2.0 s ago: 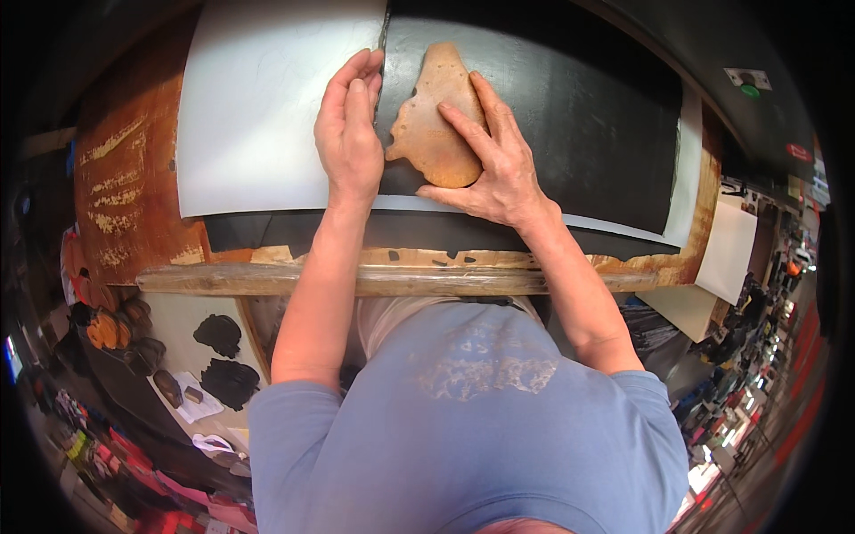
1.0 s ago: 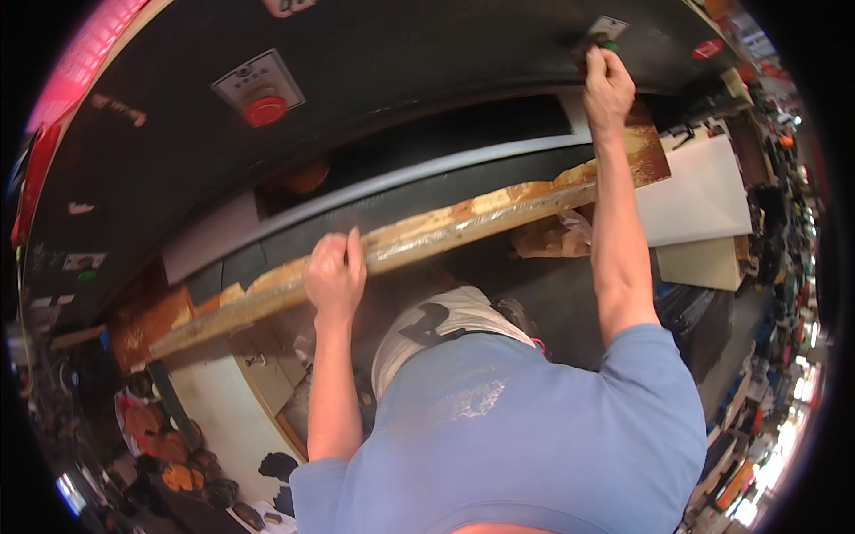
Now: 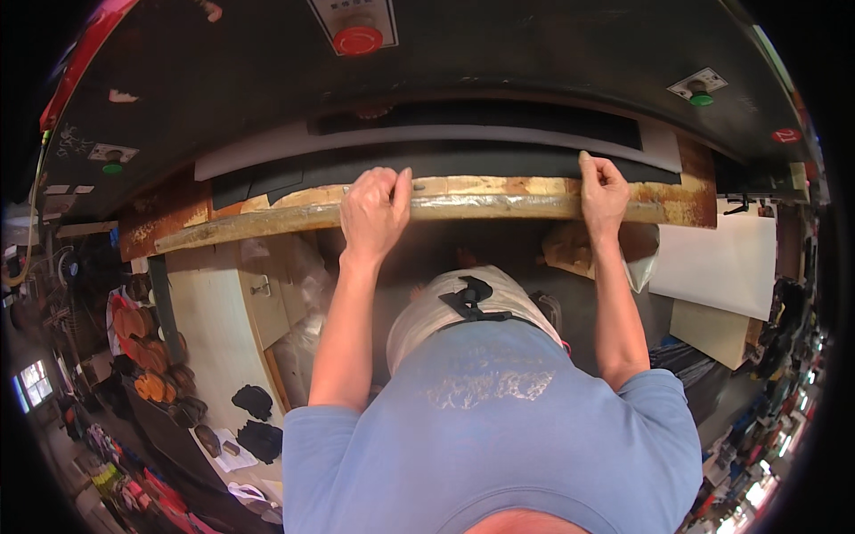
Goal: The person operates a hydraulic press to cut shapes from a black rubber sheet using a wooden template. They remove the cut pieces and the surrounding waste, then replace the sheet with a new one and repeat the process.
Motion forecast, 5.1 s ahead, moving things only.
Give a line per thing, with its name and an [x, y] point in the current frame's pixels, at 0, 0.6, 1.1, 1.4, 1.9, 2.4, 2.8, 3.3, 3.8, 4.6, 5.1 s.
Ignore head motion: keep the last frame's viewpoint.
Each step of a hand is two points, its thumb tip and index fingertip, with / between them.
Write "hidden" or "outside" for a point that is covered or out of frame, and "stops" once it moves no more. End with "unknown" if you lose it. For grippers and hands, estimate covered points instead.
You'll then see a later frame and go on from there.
wooden cutting die template: [374, 112] [361, 127] [435, 121] [441, 116] [426, 117] [420, 135] [416, 148] [412, 163] [508, 162] [482, 160] [482, 160]
wooden sliding press table: [448, 200] [397, 253] [397, 253] [415, 252] [442, 222] [446, 210] [436, 210] [409, 291] [409, 291] [428, 273] [439, 253]
left hand: [406, 172]/[392, 192] [318, 161]/[318, 134] [320, 155]/[320, 131] [390, 219]/[395, 203] [373, 190]/[373, 184] [379, 185]/[373, 190] [387, 200]/[378, 208] [361, 184]/[357, 160] [366, 185]/[362, 161] [401, 254]/[402, 246] [401, 233]/[394, 238]
right hand: [579, 155]/[577, 163] [357, 165]/[365, 103] [427, 165]/[433, 105] [430, 161]/[444, 92] [682, 79]/[678, 85] [576, 183]/[577, 190] [577, 181]/[578, 188] [400, 207]/[419, 152] [477, 193]/[499, 143] [508, 163]/[536, 124] [601, 198]/[601, 205]

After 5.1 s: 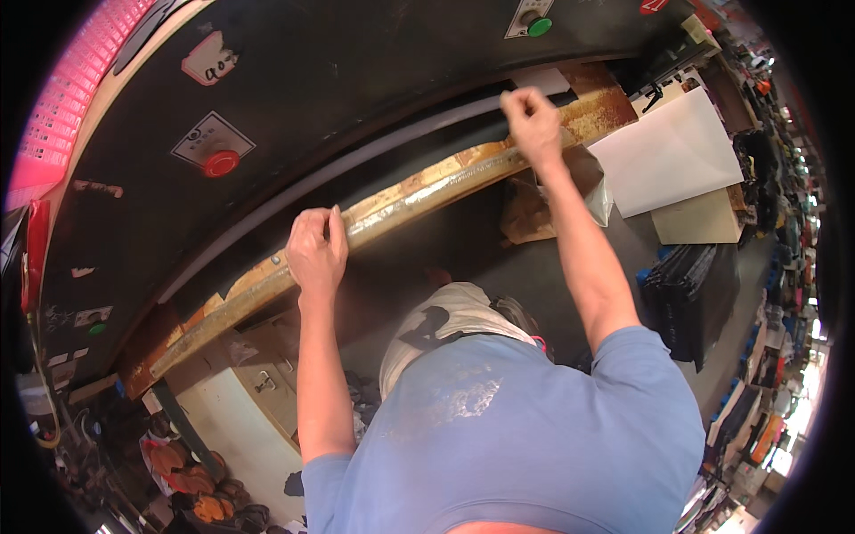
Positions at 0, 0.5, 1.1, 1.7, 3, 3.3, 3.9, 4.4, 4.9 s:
wooden cutting die template: [392, 132] [392, 132] [392, 132] [432, 143] [429, 155] [429, 155] [429, 155] [429, 155] [475, 224]
wooden sliding press table: [381, 214] [371, 215] [407, 262] [395, 307] [394, 274] [395, 267] [407, 260] [435, 342] [457, 365]
left hand: [335, 209]/[331, 217] [337, 204]/[327, 219] [370, 246]/[360, 266] [339, 224]/[330, 203] [361, 266]/[357, 278] [360, 255]/[353, 274] [368, 259]/[357, 277] [416, 337]/[411, 352] [394, 269]/[392, 272]
right hand: [503, 93]/[509, 101] [474, 132]/[483, 141] [445, 170]/[458, 140] [452, 167]/[430, 117] [496, 106]/[502, 111] [495, 186]/[499, 192] [493, 189]/[497, 191] [503, 240]/[517, 210] [473, 252]/[479, 197]

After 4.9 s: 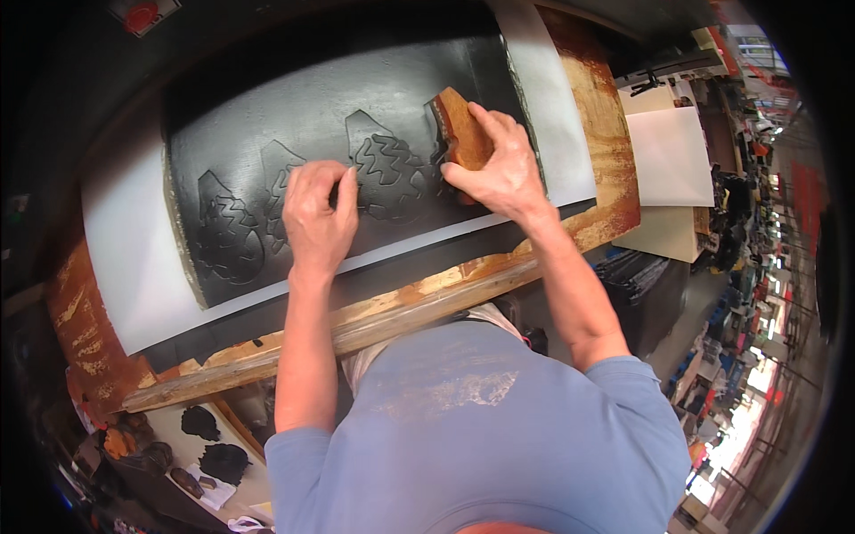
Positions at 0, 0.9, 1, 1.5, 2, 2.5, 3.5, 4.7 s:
wooden cutting die template: [462, 138] [495, 95] [493, 96] [487, 96] [482, 91] [517, 116] hidden [543, 91]
wooden sliding press table: [387, 310] [387, 310] [387, 310] [387, 310] [387, 310] [407, 281] [396, 258] [335, 319]
left hand: [348, 169]/[344, 173] [333, 179]/[334, 184] [333, 180]/[334, 184] [338, 177]/[338, 181] [354, 231]/[356, 235] [406, 269]/[399, 281] [406, 253]/[391, 272] [191, 214]/[167, 214]
right hand: [454, 169]/[476, 107] [494, 135]/[515, 105] [493, 138]/[512, 111] [488, 141]/[512, 116] [482, 133]/[505, 110] [571, 62]/[570, 69] [516, 195]/[515, 194] [527, 92]/[542, 56]

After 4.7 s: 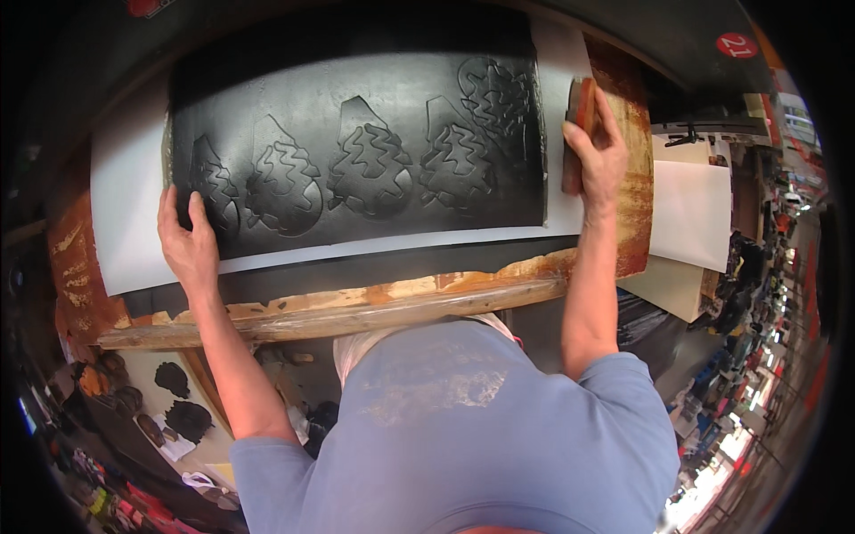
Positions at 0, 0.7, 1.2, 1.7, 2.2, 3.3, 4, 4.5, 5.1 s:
wooden cutting die template: [580, 133] [576, 160] stops
stack of black rubber cutouts: hidden [209, 195] [210, 218] [297, 194] [310, 169] [403, 179] [384, 159] [371, 231] [462, 157]
left hand: [193, 193]/[171, 186] [182, 152]/[187, 144] [183, 153]/[191, 143] [215, 176]/[228, 162] [260, 139]/[252, 126] [286, 158]/[304, 151] [346, 136]/[335, 111] [310, 168]/[283, 141] [383, 130]/[387, 129]
right hand: [562, 130]/[589, 92] [221, 160]/[217, 113] [228, 209]/[222, 197] [294, 150]/[303, 135] [281, 133]/[278, 100] [392, 131]/[405, 130] [362, 124]/[380, 78] [396, 236]/[395, 220] [452, 121]/[465, 101]

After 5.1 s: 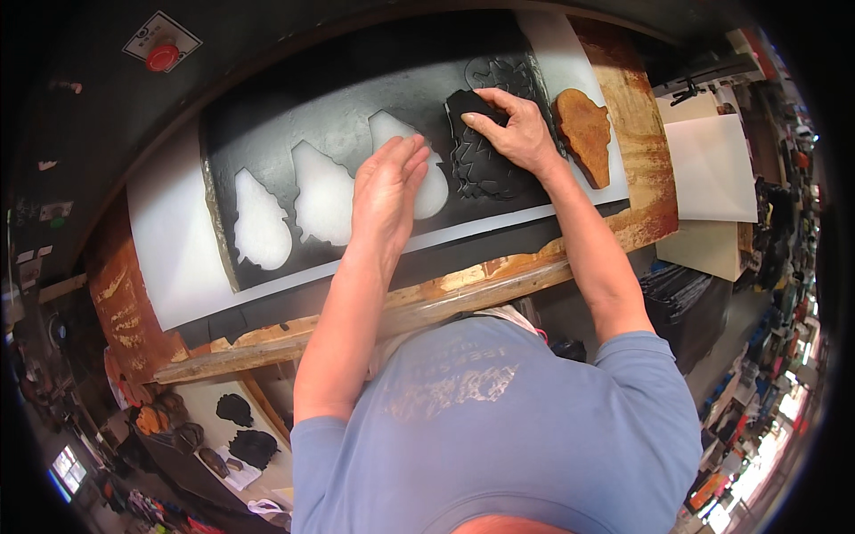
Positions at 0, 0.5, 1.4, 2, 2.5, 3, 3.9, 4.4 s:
stack of black rubber cutouts: [484, 150] [485, 148] [538, 181] [509, 97] [497, 82] [508, 75] [618, 74] [593, 55]
left hand: [407, 136]/[411, 136] [438, 126]/[425, 114] [503, 183]/[491, 151] [443, 109]/[462, 119] [467, 102]/[476, 110] [468, 91]/[495, 89] [483, 119]/[468, 87] [549, 129]/[548, 101]
right hand: [466, 119]/[474, 99] [466, 119]/[472, 91] [559, 161]/[571, 134] [552, 122]/[543, 93] [505, 104]/[514, 74] [495, 101]/[520, 70] [614, 84]/[610, 76] [601, 57]/[588, 50]

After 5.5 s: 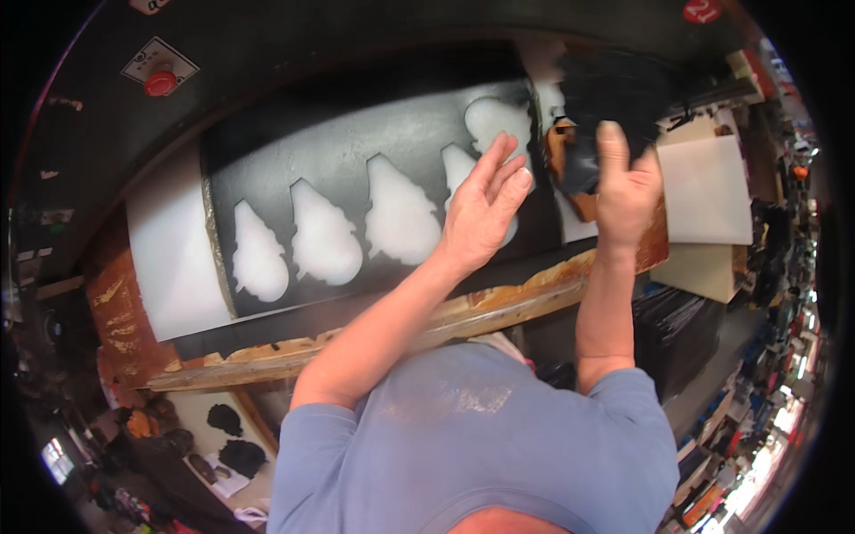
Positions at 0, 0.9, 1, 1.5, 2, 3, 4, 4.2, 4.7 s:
wooden cutting die template: [566, 167] [566, 167] [566, 167] [566, 167] [566, 167] [566, 167] [568, 158] [569, 158] [474, 161]
large black rubber sheet: [374, 167] [374, 167] [374, 167] [374, 167] [374, 167] [374, 167] [369, 188] [364, 215] [333, 228]
stack of black rubber cutouts: [612, 109] [411, 245] [415, 255] [321, 324] [236, 411] hidden hidden hidden hidden
left hand: [524, 171]/[504, 137] [403, 267]/[419, 245] [403, 273]/[412, 245] [295, 343]/[290, 314] [218, 421]/[212, 413] [203, 376]/[195, 368] [406, 289]/[391, 282] [411, 321]/[397, 315] [285, 281]/[279, 263]
right hand: [608, 128]/[602, 130] [440, 216]/[427, 197] [441, 225]/[427, 204] [326, 300]/[311, 278] [260, 396]/[251, 380] [244, 377]/[236, 371] [550, 176]/[575, 123] [556, 172]/[576, 125] [454, 191]/[485, 116]

